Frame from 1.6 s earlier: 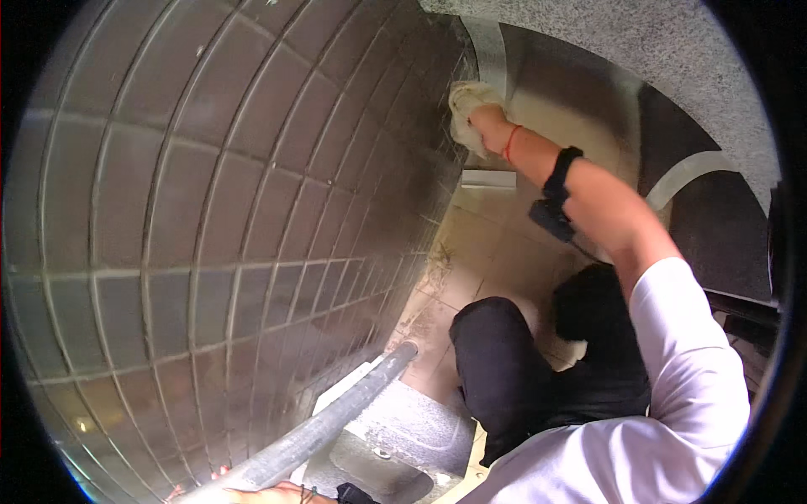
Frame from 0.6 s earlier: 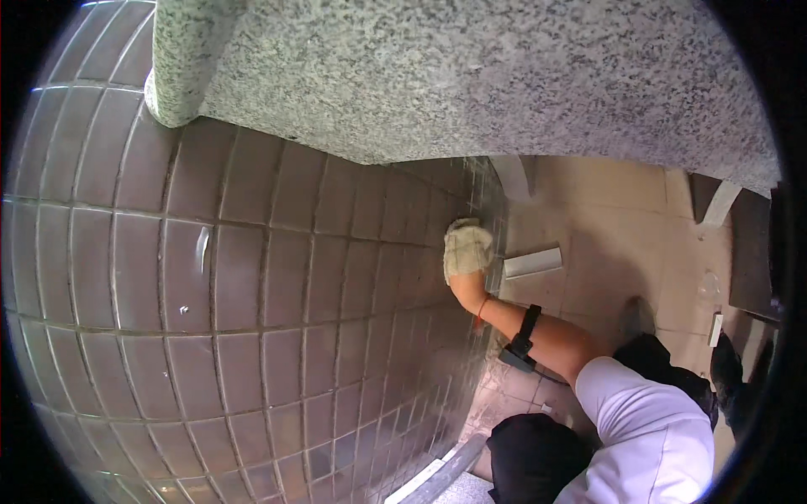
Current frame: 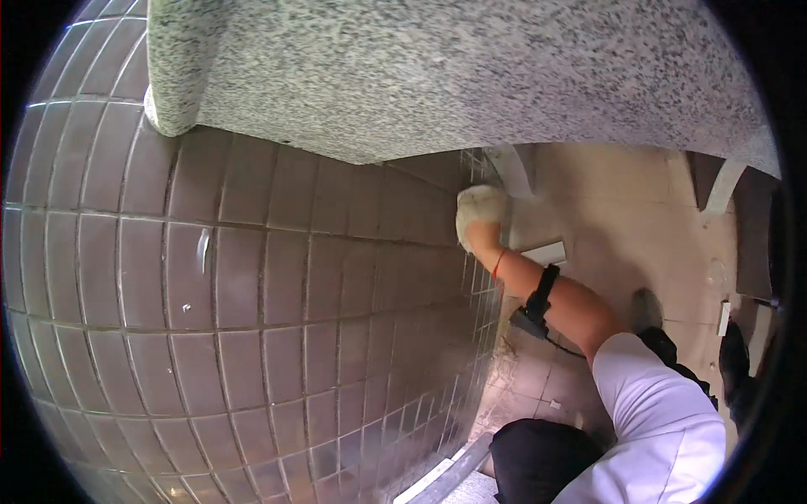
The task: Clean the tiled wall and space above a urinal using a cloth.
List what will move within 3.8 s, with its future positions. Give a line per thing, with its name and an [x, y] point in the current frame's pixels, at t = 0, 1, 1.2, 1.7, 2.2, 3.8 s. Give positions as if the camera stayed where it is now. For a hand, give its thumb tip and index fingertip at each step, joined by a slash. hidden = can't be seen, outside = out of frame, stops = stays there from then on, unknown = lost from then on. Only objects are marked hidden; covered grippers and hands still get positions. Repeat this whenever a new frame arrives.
off-white cleaning cloth: [479, 209] [467, 163] [470, 159] [455, 167] [416, 197] [481, 130]
left hand: [233, 468]/[206, 482] [226, 459]/[193, 474] [226, 456]/[193, 471] [226, 459]/[191, 474] [230, 463]/[196, 480] unknown
right hand: [467, 198]/[470, 196] [454, 165]/[447, 152] [451, 163]/[444, 152] [437, 172]/[431, 162] [397, 210]/[387, 186] [489, 151]/[472, 149]

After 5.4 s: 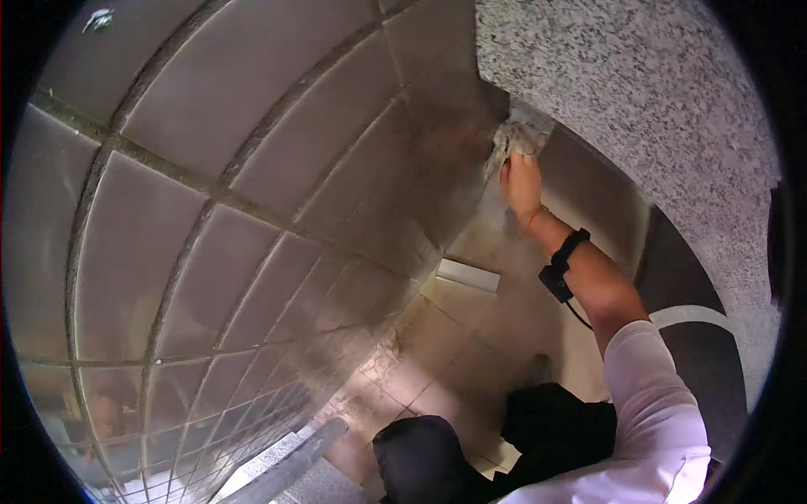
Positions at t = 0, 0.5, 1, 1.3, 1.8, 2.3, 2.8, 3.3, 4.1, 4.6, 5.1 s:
off-white cleaning cloth: [514, 141] [513, 130] [506, 143] [502, 148] [505, 149] [442, 224] [464, 175] [441, 211] [479, 152] [489, 145] [419, 402]
right hand: [510, 167]/[512, 154] [501, 148]/[503, 137] [499, 163]/[500, 141] [497, 170]/[501, 149] [496, 162]/[501, 143] [434, 238]/[442, 209] [448, 194]/[457, 167] [419, 230]/[429, 204] [477, 142]/[482, 134] [469, 153]/[475, 141] [424, 380]/[417, 380]

